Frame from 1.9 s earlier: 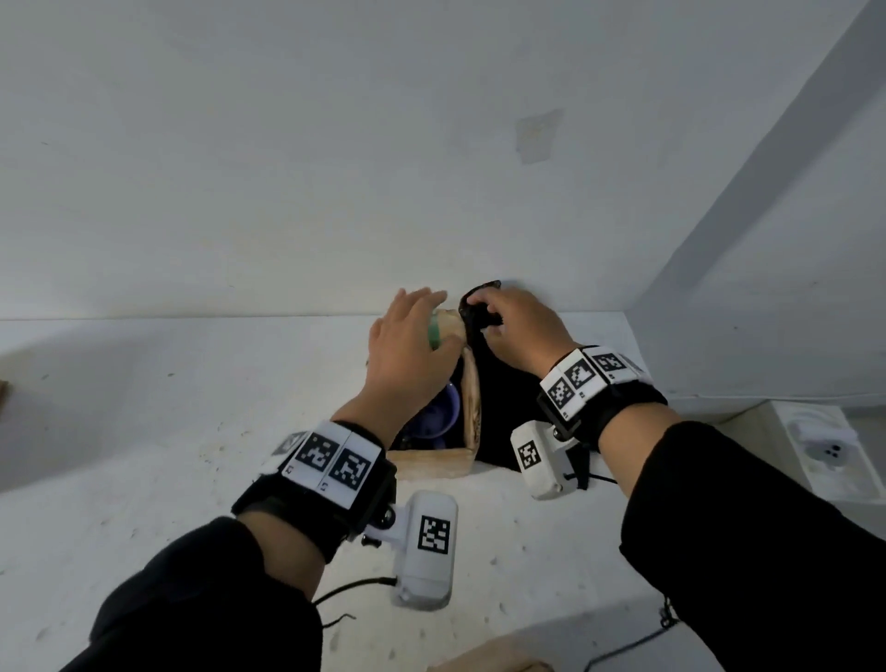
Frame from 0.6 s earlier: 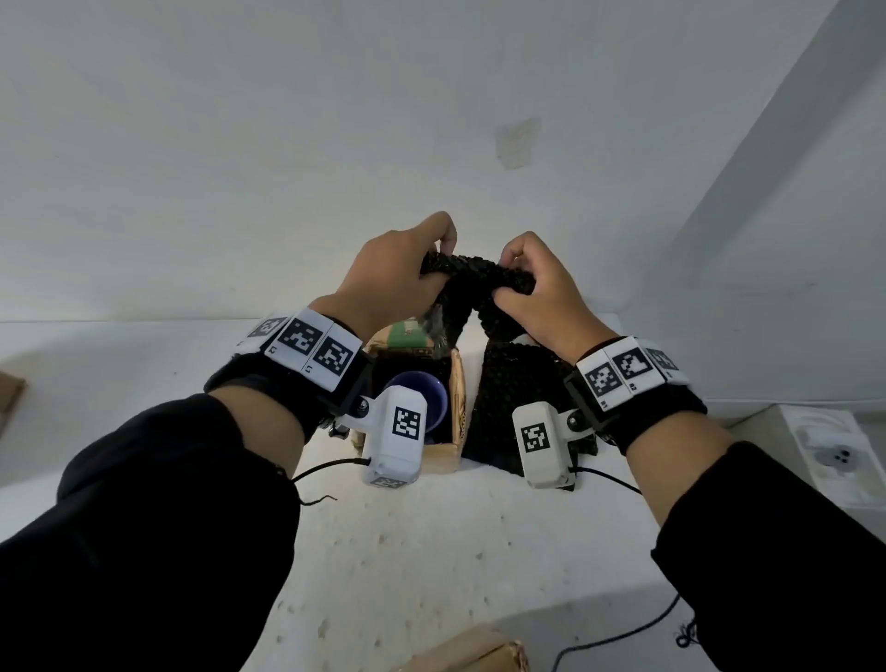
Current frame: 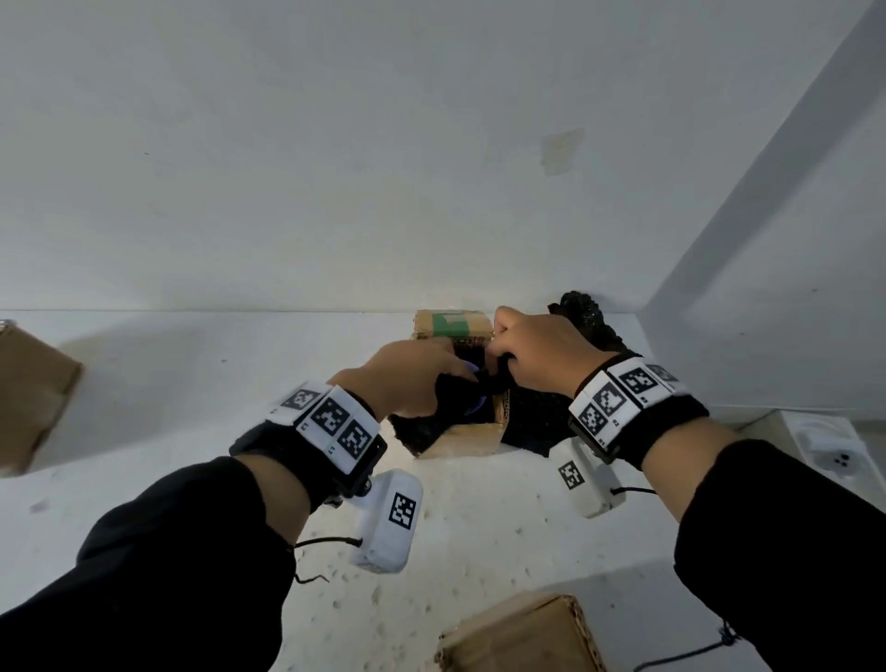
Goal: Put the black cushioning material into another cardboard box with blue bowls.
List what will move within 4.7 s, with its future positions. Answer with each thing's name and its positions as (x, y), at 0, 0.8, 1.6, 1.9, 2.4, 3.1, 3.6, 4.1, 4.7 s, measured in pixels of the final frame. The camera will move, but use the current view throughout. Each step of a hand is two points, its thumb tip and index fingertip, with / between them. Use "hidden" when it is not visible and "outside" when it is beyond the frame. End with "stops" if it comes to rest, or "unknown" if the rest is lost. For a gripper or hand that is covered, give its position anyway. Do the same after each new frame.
black bubble wrap piece: (451, 399) (449, 407) (473, 421) (448, 419) (446, 418) hidden hidden hidden hidden
left hand: (440, 391)/(483, 381) (415, 337)/(445, 343) (403, 336)/(428, 341) (394, 349)/(421, 335) (402, 351)/(421, 333) (401, 354)/(422, 332) (409, 351)/(420, 333) (410, 352)/(422, 335) (486, 327)/(492, 306)
right hand: (511, 355)/(492, 372) (463, 410)/(480, 404) (469, 396)/(506, 422) (468, 403)/(489, 412) (475, 403)/(486, 412) (440, 391)/(465, 345) (425, 397)/(459, 347) (426, 391)/(450, 351) (565, 359)/(554, 343)

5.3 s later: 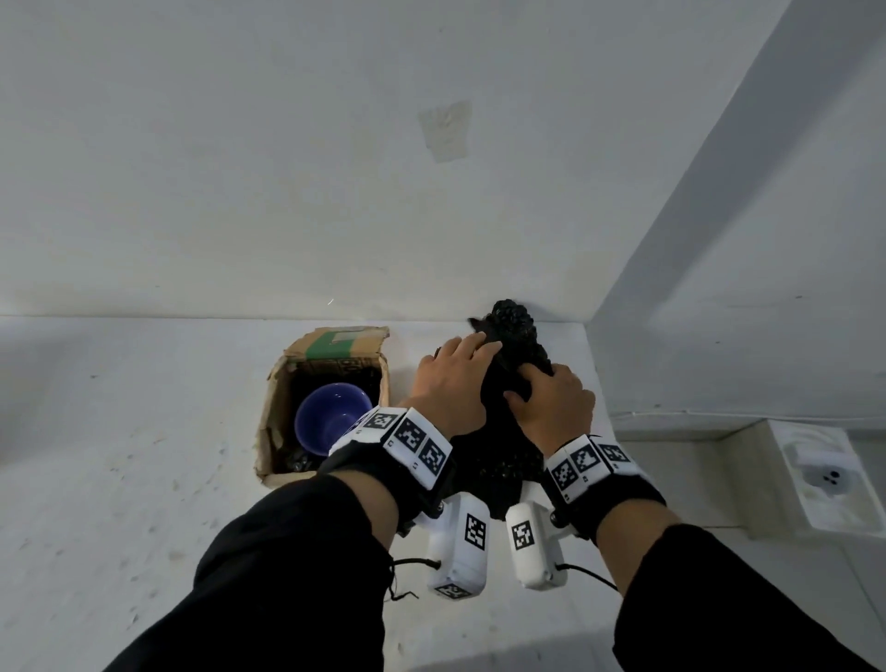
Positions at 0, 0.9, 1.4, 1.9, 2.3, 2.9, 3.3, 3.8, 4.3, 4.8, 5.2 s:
crumpled black bubble wrap piece: (509, 344) (382, 329) (314, 360) (310, 397) (308, 388) (302, 394) (299, 381) (304, 393) (298, 402) hidden hidden
flat black bubble wrap sheet: (496, 443) (496, 443) (496, 443) (496, 443) (496, 443) (496, 443) (496, 443) (496, 443) (496, 443) (496, 443) (478, 433)
left hand: (479, 399)/(497, 337) (354, 356)/(337, 330) (301, 372)/(283, 391) (241, 369)/(277, 347) (229, 369)/(279, 349) (227, 369)/(274, 353) (233, 377)/(272, 353) (217, 379)/(275, 352) (236, 368)/(277, 356) (437, 407)/(443, 365) (483, 455)/(451, 404)
right hand: (508, 389)/(520, 374) (430, 322)/(395, 314) (356, 376)/(353, 367) (335, 428)/(331, 392) (316, 406)/(329, 383) (287, 428)/(297, 378) (281, 405)/(303, 398) (298, 416)/(329, 370) (304, 419)/(318, 373) (483, 428)/(493, 384) (508, 454)/(550, 430)

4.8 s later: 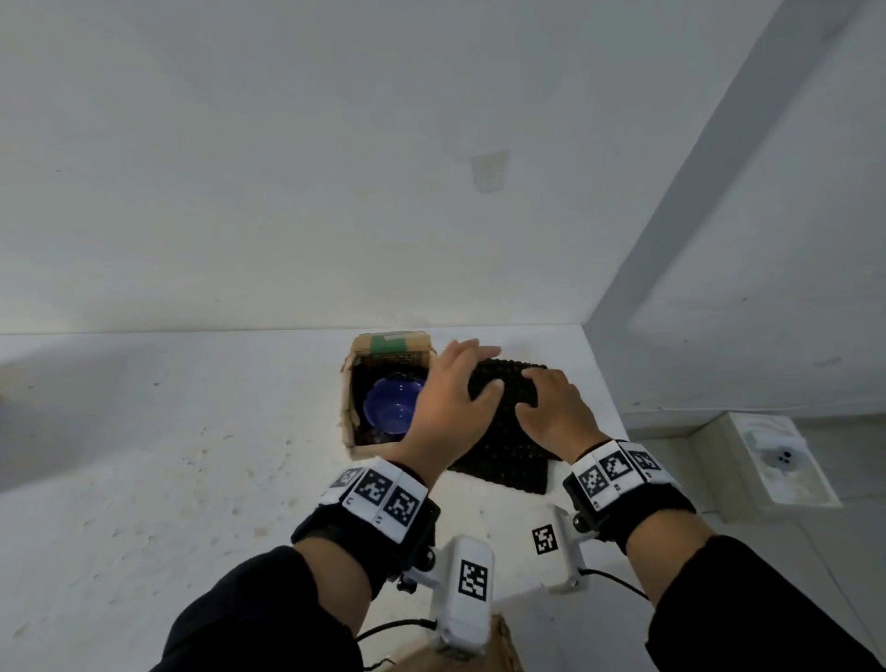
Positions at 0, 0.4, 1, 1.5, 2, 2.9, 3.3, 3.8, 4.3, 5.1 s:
flat black bubble wrap sheet: (507, 427) (513, 412) (540, 409) (430, 371) (395, 390) (388, 383) (370, 400) (368, 397) (354, 390) (346, 387)
left hand: (497, 379)/(497, 348) (520, 428)/(485, 391) (505, 409)/(490, 354) (393, 383)/(370, 337) (330, 357)/(355, 362) (320, 367)/(343, 356) (319, 366)/(340, 354) (326, 368)/(345, 351) stops
right hand: (521, 404)/(524, 370) (537, 429)/(566, 410) (550, 409)/(547, 404) (459, 373)/(465, 357) (439, 380)/(456, 330) (354, 427)/(359, 378) (408, 428)/(361, 386) (414, 420)/(359, 387) (376, 413)/(395, 363) (361, 418)/(369, 370)

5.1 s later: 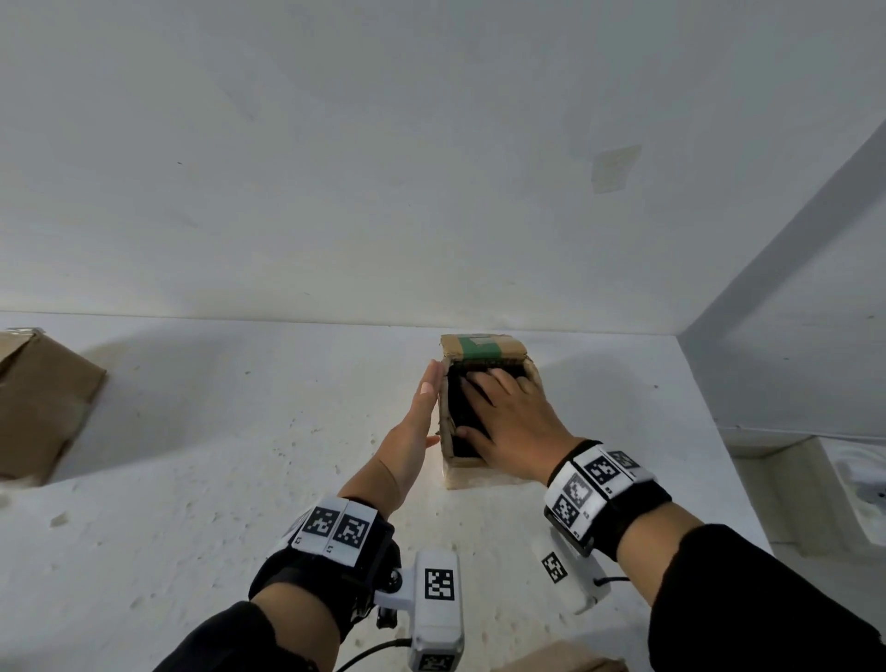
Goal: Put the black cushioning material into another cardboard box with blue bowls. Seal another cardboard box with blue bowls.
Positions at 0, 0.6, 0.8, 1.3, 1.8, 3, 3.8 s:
flat black bubble wrap sheet: (475, 405) (499, 423) (499, 423) (499, 423) hidden hidden hidden
small cardboard box with green tape: (489, 410) (490, 405) (495, 409) (511, 435) (513, 455) (511, 457) (506, 449)
left hand: (428, 375)/(440, 354) (428, 382)/(436, 358) (433, 381)/(440, 361) (444, 401)/(457, 382) (473, 418)/(477, 389) (475, 450)/(475, 397) (479, 482)/(470, 404)
right hand: (455, 426)/(461, 375) (510, 334)/(532, 323) (520, 353)/(519, 339) (538, 379)/(536, 365) (572, 451)/(531, 426) (514, 524)/(508, 481) (517, 537)/(481, 501)

